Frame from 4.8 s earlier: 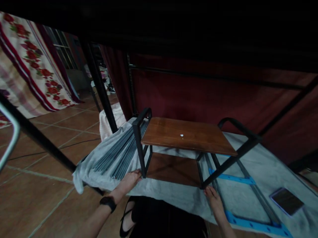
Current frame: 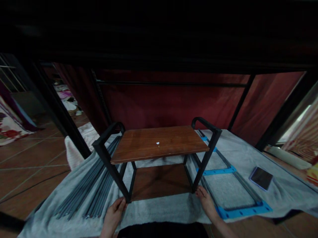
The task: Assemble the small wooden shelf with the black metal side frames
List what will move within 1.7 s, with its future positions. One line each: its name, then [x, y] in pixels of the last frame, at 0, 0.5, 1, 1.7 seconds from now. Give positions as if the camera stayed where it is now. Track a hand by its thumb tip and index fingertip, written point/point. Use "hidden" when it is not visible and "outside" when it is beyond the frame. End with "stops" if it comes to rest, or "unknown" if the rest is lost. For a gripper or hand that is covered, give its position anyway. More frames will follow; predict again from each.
left hand: [130, 198]/[128, 202] [127, 199]/[127, 205] [124, 206]/[127, 206] [114, 208]/[121, 199]
right hand: [197, 190]/[195, 191] [197, 197]/[195, 192] stops

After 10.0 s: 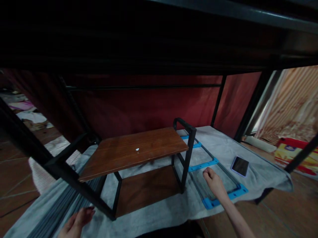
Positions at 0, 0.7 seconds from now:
left hand: [90, 207]/[89, 210] [57, 181]/[56, 172]
right hand: [205, 172]/[205, 177] [212, 154]/[211, 155]

